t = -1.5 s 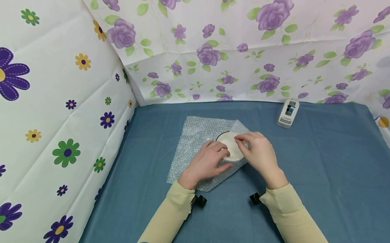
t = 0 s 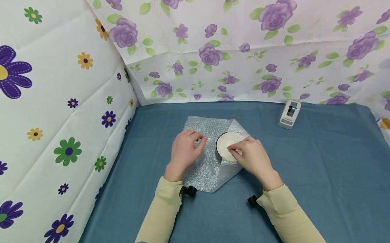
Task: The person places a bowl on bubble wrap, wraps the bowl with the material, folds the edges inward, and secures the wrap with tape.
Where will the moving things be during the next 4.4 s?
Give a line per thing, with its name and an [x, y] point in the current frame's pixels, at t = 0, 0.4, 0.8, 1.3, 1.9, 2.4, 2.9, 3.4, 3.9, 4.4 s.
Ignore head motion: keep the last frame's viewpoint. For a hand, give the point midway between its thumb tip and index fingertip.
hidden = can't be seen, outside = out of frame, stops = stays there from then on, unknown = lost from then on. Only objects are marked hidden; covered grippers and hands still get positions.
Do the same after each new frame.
bubble wrap sheet: [208, 153] [208, 153] [208, 153] [209, 153] [209, 153] [209, 152] [209, 152] [210, 152] [213, 152] [218, 155]
left hand: [202, 138] [180, 133] [179, 134] [180, 134] [181, 128] [188, 132] [189, 125] [189, 121] [201, 124] [211, 130]
right hand: [225, 149] [225, 151] [225, 150] [225, 151] [227, 152] [230, 155] stops

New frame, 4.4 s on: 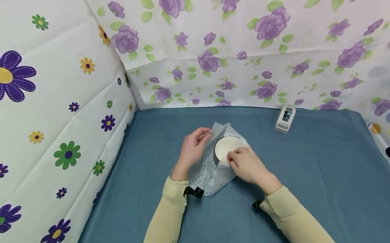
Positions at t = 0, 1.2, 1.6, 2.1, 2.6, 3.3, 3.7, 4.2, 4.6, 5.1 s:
left hand: [209, 134] [219, 148] [220, 151] [219, 156] [219, 159] [218, 160] [219, 159] [211, 149] [186, 157] [179, 169]
right hand: [228, 161] [229, 160] [238, 153] [227, 155] stops

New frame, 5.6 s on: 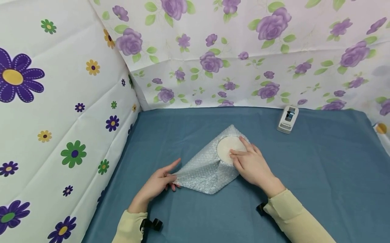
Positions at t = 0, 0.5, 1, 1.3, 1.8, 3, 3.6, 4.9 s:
bubble wrap sheet: [215, 163] [215, 163] [217, 161] [221, 156] [229, 153] [232, 153] stops
left hand: [177, 165] [177, 176] [179, 171] [188, 157] [214, 142] [225, 148] [227, 151] [226, 157]
right hand: [228, 154] [228, 154] [228, 154] [228, 154] [228, 154] [236, 154] [247, 148] [287, 123]

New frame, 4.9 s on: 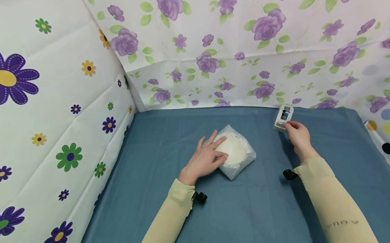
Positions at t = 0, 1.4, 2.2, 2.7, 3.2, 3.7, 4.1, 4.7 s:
right hand: [283, 121] [279, 122] [281, 123] [277, 128] [278, 127] [277, 130] stops

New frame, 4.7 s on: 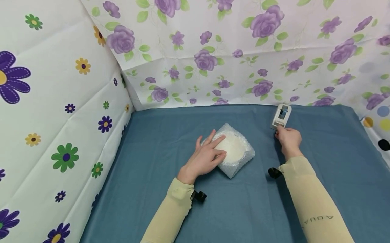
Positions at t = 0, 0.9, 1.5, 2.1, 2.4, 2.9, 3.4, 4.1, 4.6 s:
piece of clear tape: [278, 128] [269, 132] [243, 142] [230, 147] [231, 146] [229, 147] [230, 148] stops
right hand: [273, 130] [265, 132] [241, 143] [230, 148] [231, 147] [229, 149] [229, 150] [233, 150] [234, 148]

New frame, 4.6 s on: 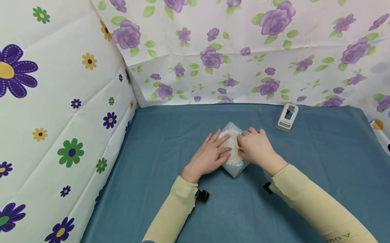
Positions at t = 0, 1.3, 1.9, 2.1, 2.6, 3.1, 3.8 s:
right hand: [239, 147] [242, 145] [238, 141] stops

